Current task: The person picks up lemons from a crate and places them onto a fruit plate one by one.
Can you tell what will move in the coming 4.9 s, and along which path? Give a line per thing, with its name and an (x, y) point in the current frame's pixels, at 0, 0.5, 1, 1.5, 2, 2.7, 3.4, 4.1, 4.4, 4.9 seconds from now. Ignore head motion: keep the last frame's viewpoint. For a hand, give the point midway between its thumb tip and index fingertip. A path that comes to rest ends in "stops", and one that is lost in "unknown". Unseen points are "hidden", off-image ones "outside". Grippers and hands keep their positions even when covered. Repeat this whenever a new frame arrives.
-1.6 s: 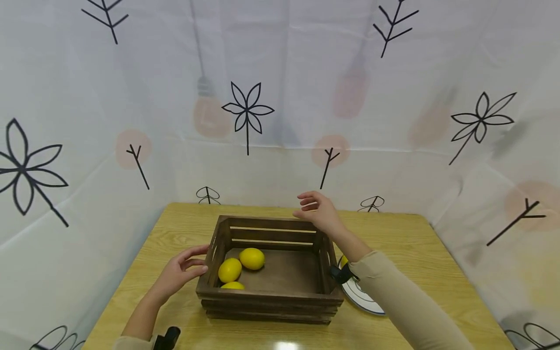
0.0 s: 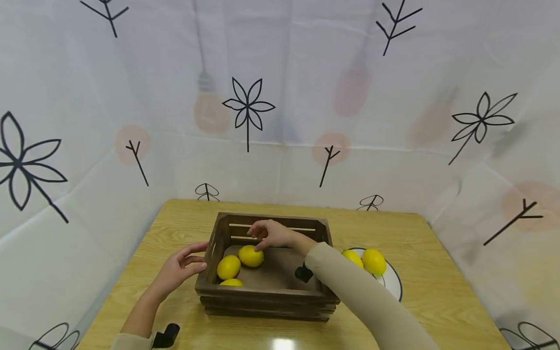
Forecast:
yellow lemon: (251, 256) (251, 256) (252, 261) (252, 265) (242, 257) (239, 231) (262, 214) (291, 209) (307, 209) (328, 214)
right hand: (259, 243) (260, 254) (259, 262) (260, 265) (250, 256) (248, 231) (273, 214) (303, 210) (319, 211) (340, 215)

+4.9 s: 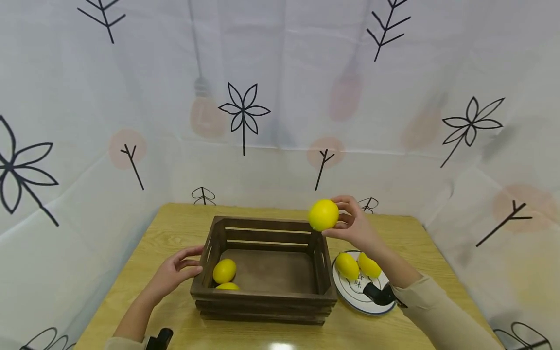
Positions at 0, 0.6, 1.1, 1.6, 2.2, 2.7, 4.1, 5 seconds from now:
yellow lemon: (323, 216) (336, 228) (342, 238) (348, 251) (352, 264) (357, 272) (361, 286) (364, 289)
right hand: (335, 218) (347, 229) (352, 239) (358, 250) (363, 260) (368, 267) (371, 283) (383, 266)

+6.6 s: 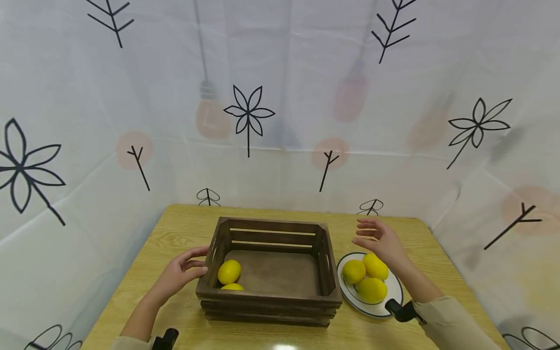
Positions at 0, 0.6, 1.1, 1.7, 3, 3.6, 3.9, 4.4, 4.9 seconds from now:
right hand: (364, 230) (352, 224) (331, 220) (309, 216) (265, 230) (250, 242) (244, 251) (242, 263) (242, 270)

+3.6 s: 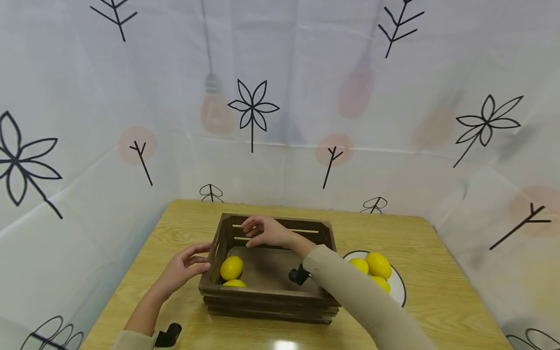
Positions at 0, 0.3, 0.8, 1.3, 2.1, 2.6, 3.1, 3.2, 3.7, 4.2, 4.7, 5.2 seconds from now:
yellow lemon: (232, 268) (232, 268) (232, 268) (231, 268) (231, 269) (233, 268) (238, 263) (237, 261) (240, 244) (251, 232) (270, 227) (290, 230)
right hand: (252, 237) (246, 247) (244, 259) (244, 265) (240, 270) (241, 268) (244, 263) (243, 261) (246, 242) (258, 230) (277, 225) (297, 227)

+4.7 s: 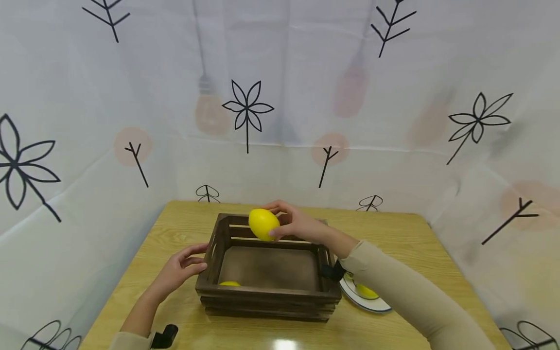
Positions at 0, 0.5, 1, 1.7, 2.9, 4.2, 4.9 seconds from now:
yellow lemon: (264, 225) (283, 227) (301, 226) (320, 228) (354, 248) (384, 271) (385, 280)
right hand: (272, 223) (291, 225) (309, 223) (329, 227) (362, 248) (392, 271) (395, 276)

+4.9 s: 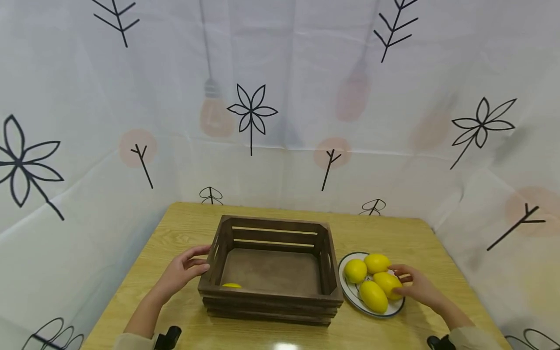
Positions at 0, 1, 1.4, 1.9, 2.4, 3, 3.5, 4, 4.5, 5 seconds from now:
right hand: (398, 281) (382, 254) (367, 246) (349, 237) (330, 228) (310, 221) (301, 216) (283, 217) (264, 231) (252, 260)

